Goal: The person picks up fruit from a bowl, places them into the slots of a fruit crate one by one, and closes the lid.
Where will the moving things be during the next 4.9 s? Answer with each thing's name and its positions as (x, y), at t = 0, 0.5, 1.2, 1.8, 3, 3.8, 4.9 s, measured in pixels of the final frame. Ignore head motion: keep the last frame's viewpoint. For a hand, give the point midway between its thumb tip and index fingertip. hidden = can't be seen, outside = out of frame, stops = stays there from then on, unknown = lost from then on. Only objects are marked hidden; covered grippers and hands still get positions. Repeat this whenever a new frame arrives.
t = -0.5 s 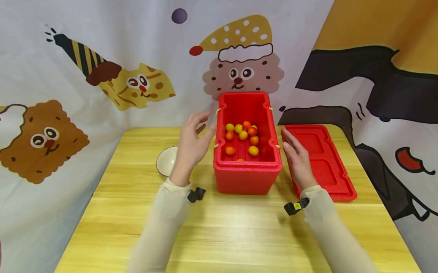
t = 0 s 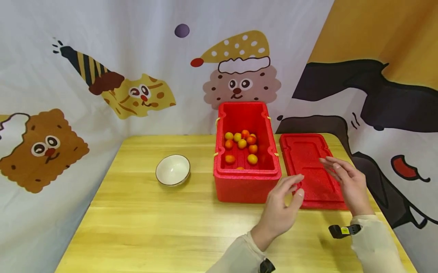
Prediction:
red foam crate lid: (311, 168) (311, 168) (314, 168) (321, 167) (301, 124) (248, 124) (275, 81)
left hand: (304, 183) (298, 173) (293, 174) (297, 170) (263, 125) (216, 126) (215, 115)
right hand: (333, 162) (358, 172) (342, 174) (353, 174) (342, 128) (281, 125) (302, 110)

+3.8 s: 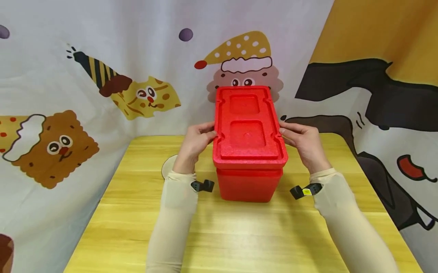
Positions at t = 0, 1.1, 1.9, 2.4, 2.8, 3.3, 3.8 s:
red foam crate lid: (248, 124) (271, 81) (259, 123) (255, 123) (252, 127) stops
left hand: (218, 126) (216, 115) (216, 118) (221, 122) (224, 125) (222, 128) (222, 130)
right hand: (282, 124) (300, 110) (298, 117) (288, 120) (283, 125) (280, 127) (281, 128)

